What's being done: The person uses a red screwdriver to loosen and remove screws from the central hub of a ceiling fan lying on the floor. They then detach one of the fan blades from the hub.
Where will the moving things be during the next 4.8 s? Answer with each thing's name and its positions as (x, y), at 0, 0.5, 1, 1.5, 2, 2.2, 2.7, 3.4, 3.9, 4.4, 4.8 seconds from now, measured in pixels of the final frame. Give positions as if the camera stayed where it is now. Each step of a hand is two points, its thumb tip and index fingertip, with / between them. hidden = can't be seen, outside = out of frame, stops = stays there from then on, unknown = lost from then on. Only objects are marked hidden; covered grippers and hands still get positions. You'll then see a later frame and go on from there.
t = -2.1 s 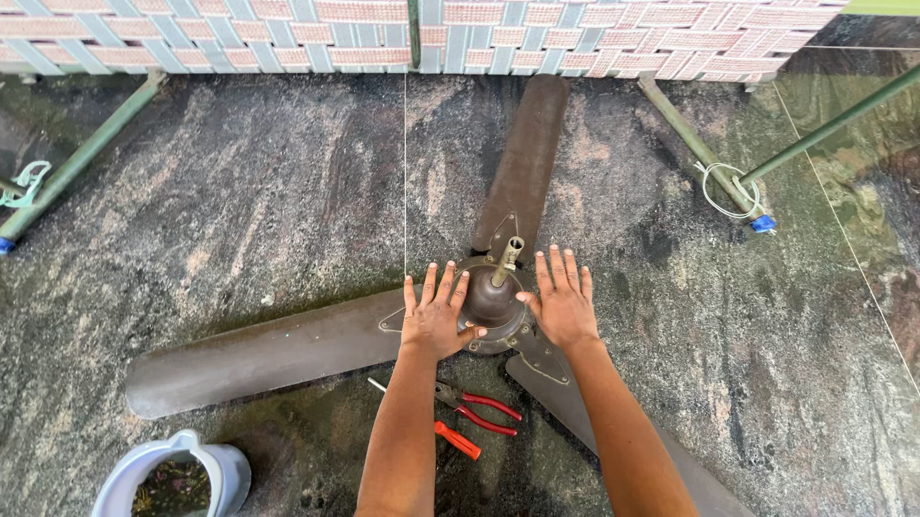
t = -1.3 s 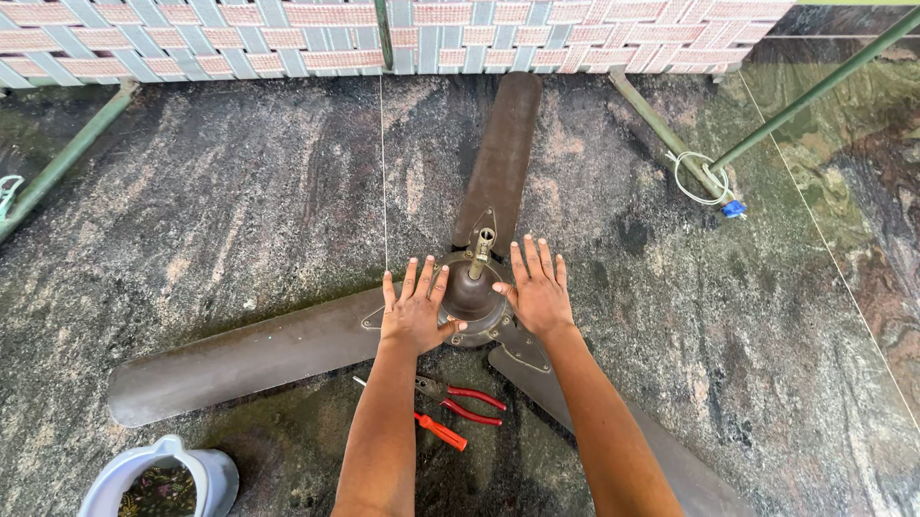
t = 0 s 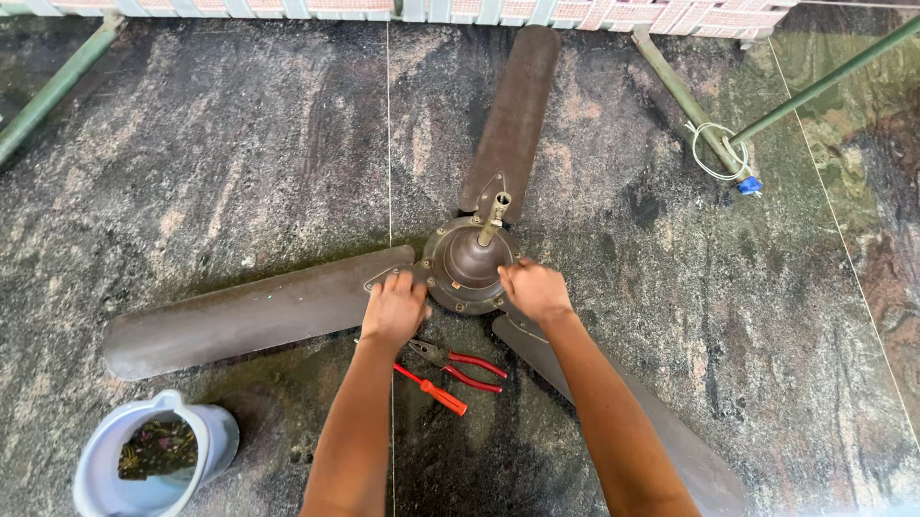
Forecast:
red screwdriver: (418, 381) (416, 387) (458, 324) (566, 268) (567, 259) (565, 260) (558, 265) (543, 272) (539, 274) (537, 281) (524, 282)
left hand: (432, 311)/(419, 287) (420, 398)/(431, 379) (465, 321)/(459, 306) (550, 280)/(543, 259) (503, 249)/(475, 233) (497, 259)/(479, 236) (497, 260)/(473, 232) stops
right hand: (501, 271)/(514, 282) (494, 300)/(507, 312) (481, 314)/(493, 306) (574, 248)/(571, 250) (571, 250)/(581, 244) (566, 254)/(575, 245) (554, 271)/(560, 258) (543, 280)/(549, 263) (543, 286)/(547, 274) (551, 285)/(556, 282) (532, 272)/(545, 267)

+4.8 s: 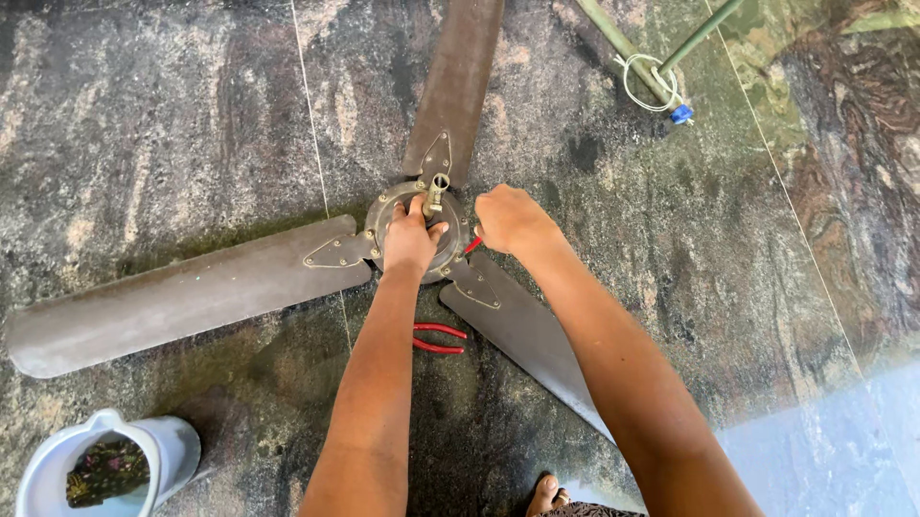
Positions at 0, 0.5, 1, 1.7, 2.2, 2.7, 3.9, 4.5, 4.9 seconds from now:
red screwdriver: (477, 241) (487, 250) (490, 254) (488, 246) (491, 246) (482, 246) (505, 229) (481, 337) (443, 340)
left hand: (445, 227)/(421, 195) (452, 236)/(427, 186) (454, 263)/(389, 224) (453, 262)/(388, 226) (453, 264)/(388, 226) (452, 264)/(386, 228) (455, 265)/(389, 229) (453, 266)/(388, 245) (449, 274)/(405, 266)
right hand: (483, 228)/(496, 222) (496, 243)/(510, 247) (514, 252)/(513, 247) (500, 244)/(510, 237) (522, 248)/(526, 252) (483, 258)/(497, 245) (521, 231)/(507, 206) (471, 311)/(466, 298) (458, 317)/(450, 308)

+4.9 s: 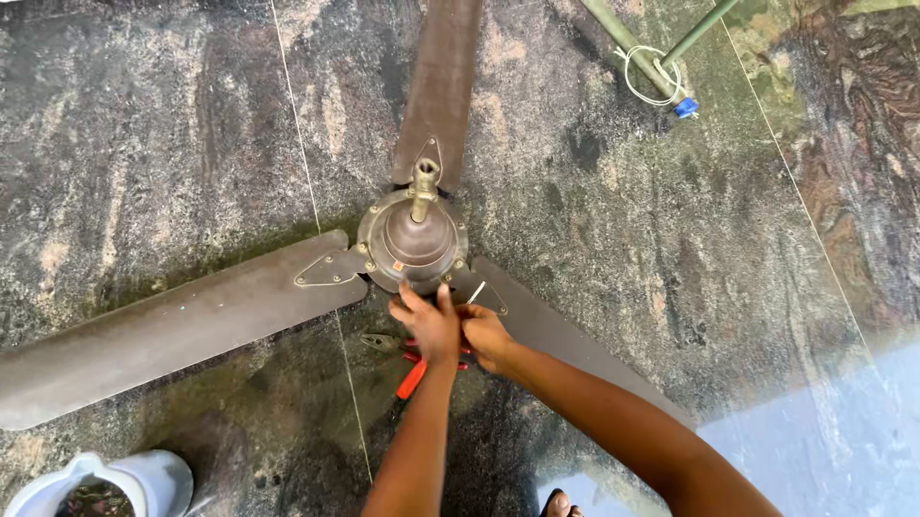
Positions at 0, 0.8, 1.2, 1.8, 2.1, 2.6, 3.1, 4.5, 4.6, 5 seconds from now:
red screwdriver: (437, 349) (489, 272) (533, 238) (531, 261) (526, 267) (523, 267) (494, 259) (483, 242) (486, 234) (493, 227)
left hand: (442, 283)/(395, 276) (485, 262)/(487, 270) (475, 317)/(454, 268) stops
right hand: (452, 324)/(443, 315) (500, 308)/(489, 305) (547, 263)/(555, 261) (548, 275)/(548, 259) (542, 277)/(542, 263) (536, 275)/(538, 268) (514, 267)/(516, 264) (493, 232)/(492, 217) (500, 232)/(492, 208) (503, 232)/(511, 211)

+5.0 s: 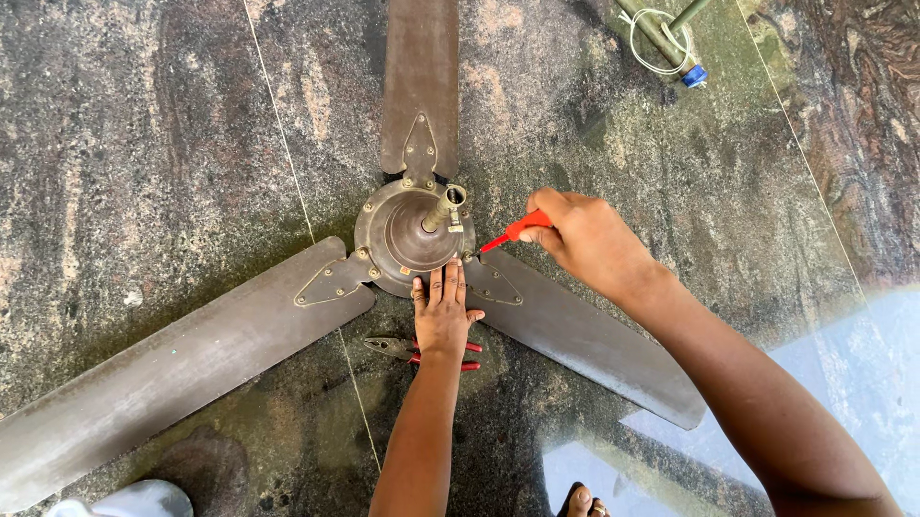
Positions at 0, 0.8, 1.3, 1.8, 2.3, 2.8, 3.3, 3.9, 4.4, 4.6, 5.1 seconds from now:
left hand: (485, 314)/(458, 261) (484, 314)/(456, 261) (464, 239)/(394, 199) (454, 227)/(423, 192) stops
right hand: (525, 237)/(533, 213) (555, 247)/(527, 242) (541, 256)/(518, 242) (516, 223)/(532, 194) (543, 229)/(528, 217) (553, 233)/(516, 193) (524, 228)/(531, 195) (541, 222)/(533, 196) (533, 227)/(528, 216) (540, 222)/(534, 181) (528, 217)/(530, 198)

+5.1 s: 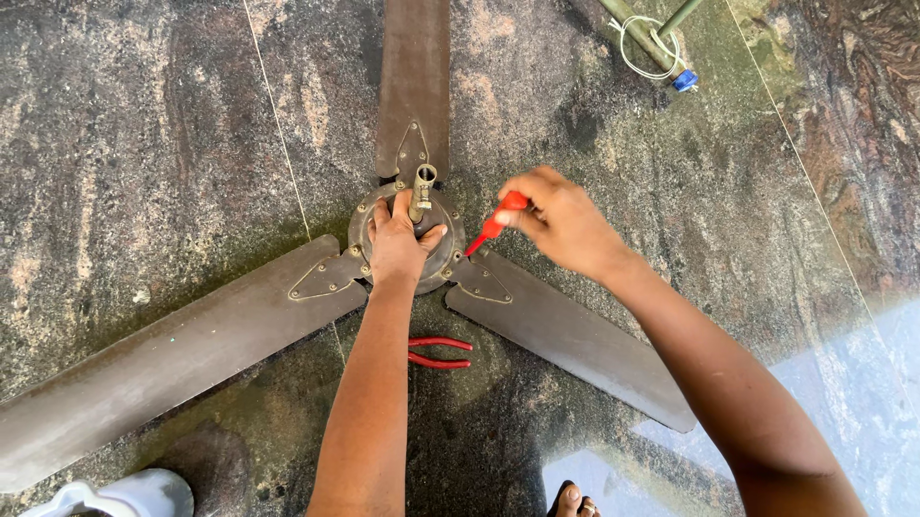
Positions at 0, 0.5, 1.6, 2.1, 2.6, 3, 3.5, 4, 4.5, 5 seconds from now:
red screwdriver: (492, 227) (571, 259) (538, 268) (528, 260) (497, 251) (487, 257) (481, 258) (480, 251) (457, 261) (473, 251)
left hand: (444, 233)/(412, 192) (442, 235)/(407, 192) (452, 231)/(410, 187) (443, 211)/(410, 173) (434, 279)/(423, 267) (443, 286)/(426, 259) (429, 300)/(430, 264) (411, 255)/(399, 241) (433, 191)/(417, 169) (421, 194)/(413, 167)
right hand: (503, 216)/(506, 198) (502, 239)/(497, 226) (530, 249)/(514, 221) (517, 255)/(535, 239) (500, 257)/(515, 235) (490, 264)/(500, 243) (482, 264)/(495, 245) (485, 254)/(507, 243) (483, 258)/(477, 253) (487, 238)/(487, 224)

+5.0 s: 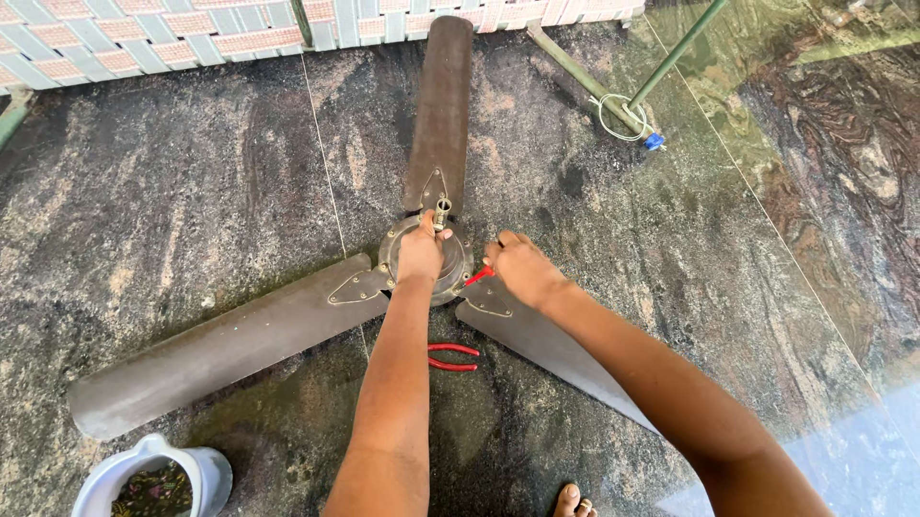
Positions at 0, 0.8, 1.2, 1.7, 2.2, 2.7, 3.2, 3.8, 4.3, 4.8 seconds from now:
right hand: (493, 262)/(493, 251) (464, 287)/(489, 271) (499, 280)/(474, 269) (483, 273)/(470, 254) (484, 271)/(480, 254) (487, 256)/(483, 235) (499, 260)/(482, 254) (498, 268)/(486, 260) (484, 267)/(485, 249) (478, 268)/(485, 262)

